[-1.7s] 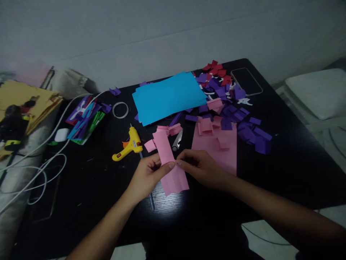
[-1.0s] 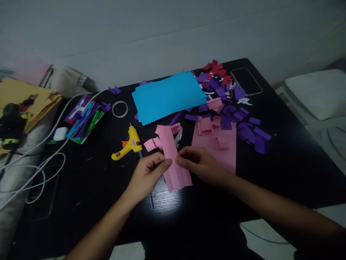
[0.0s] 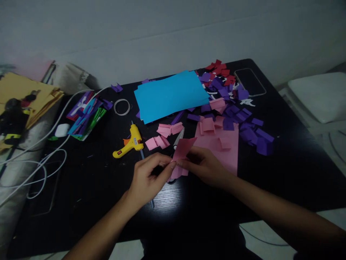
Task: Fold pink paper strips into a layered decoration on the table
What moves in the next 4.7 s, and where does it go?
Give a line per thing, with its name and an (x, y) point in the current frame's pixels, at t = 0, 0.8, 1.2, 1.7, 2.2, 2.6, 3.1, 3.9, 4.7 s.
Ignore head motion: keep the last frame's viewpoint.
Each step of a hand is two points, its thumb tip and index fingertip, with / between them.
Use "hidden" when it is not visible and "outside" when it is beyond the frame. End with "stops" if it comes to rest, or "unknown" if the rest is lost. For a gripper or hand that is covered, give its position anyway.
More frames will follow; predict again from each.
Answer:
left hand: (185, 167)/(185, 168) (181, 162)/(183, 167) (187, 164)/(185, 166) (184, 163)/(185, 169) (184, 163)/(185, 169) (183, 166)/(184, 170) (186, 164)/(186, 168) (183, 161)/(179, 169) (177, 162)/(184, 163)

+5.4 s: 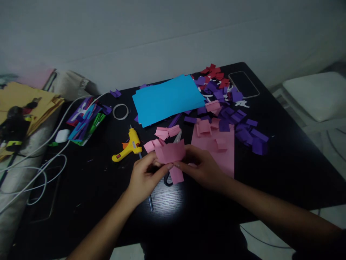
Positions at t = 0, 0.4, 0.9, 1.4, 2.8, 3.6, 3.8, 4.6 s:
creased pink paper strip: (173, 161) (174, 164) (174, 164) (174, 164) (172, 163) (171, 170) (172, 167) (167, 164)
left hand: (183, 168)/(180, 166) (183, 168)/(180, 170) (183, 166)/(182, 169) (182, 165)/(180, 170) (182, 163)/(181, 166) (184, 174)/(184, 162) (183, 172)/(179, 162) (182, 168)/(180, 158)
right hand: (186, 167)/(186, 161) (186, 165)/(189, 168) (186, 165)/(187, 165) (187, 168)/(186, 163) (185, 165)/(184, 163) (184, 176)/(181, 169) (185, 172)/(183, 164) (190, 158)/(193, 151)

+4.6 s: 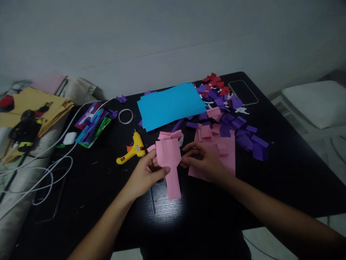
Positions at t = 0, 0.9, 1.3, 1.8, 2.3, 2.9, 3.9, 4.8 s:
creased pink paper strip: (170, 167) (176, 166) (178, 164) (178, 165) (177, 164) (175, 163) (175, 162) (180, 169)
left hand: (185, 171)/(183, 162) (187, 171)/(187, 171) (185, 170)/(184, 174) (187, 172)/(186, 171) (184, 170)/(182, 173) (186, 169)/(185, 172) (182, 170)/(186, 166) (189, 175)/(185, 181)
right hand: (192, 162)/(195, 155) (186, 173)/(185, 174) (189, 172)/(188, 173) (188, 173)/(187, 173) (188, 172)/(187, 173) (187, 173)/(185, 170) (190, 166)/(190, 160) (193, 162)/(195, 165)

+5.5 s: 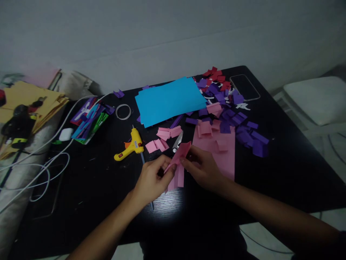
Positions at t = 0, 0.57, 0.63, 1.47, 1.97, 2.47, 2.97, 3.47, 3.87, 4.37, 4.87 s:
left hand: (187, 169)/(185, 173) (183, 162)/(182, 166) (184, 162)/(183, 165) unknown
right hand: (193, 161)/(191, 161) (188, 163)/(187, 160) (188, 163)/(188, 160) (188, 164)/(188, 165) (188, 166)/(188, 166) stops

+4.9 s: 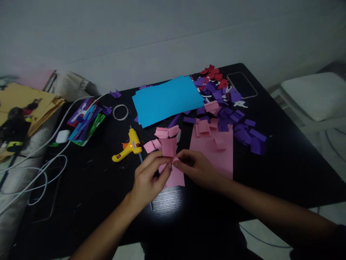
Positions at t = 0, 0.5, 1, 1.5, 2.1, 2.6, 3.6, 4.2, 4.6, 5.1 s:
left hand: (181, 167)/(186, 165) (181, 167)/(184, 165) (181, 167)/(187, 164) (181, 168)/(188, 163) (180, 166)/(177, 160) (181, 162)/(175, 158) (182, 168)/(184, 165) stops
right hand: (184, 165)/(186, 168) (186, 165)/(185, 166) (186, 163)/(185, 165) (186, 163)/(185, 160) (187, 165)/(185, 163) (186, 166)/(184, 160) stops

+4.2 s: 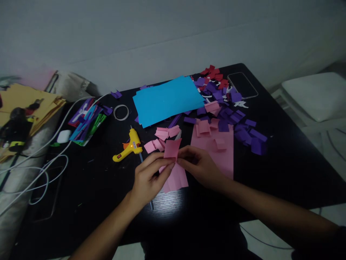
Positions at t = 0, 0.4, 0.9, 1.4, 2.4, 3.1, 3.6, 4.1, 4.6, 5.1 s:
left hand: (183, 168)/(188, 164) (184, 168)/(188, 165) (183, 167)/(187, 165) (183, 168)/(188, 165) (180, 166)/(177, 160) (183, 163)/(182, 159) (185, 163)/(182, 162) (185, 163)/(181, 164) (186, 163)/(180, 166) (182, 165)/(179, 161)

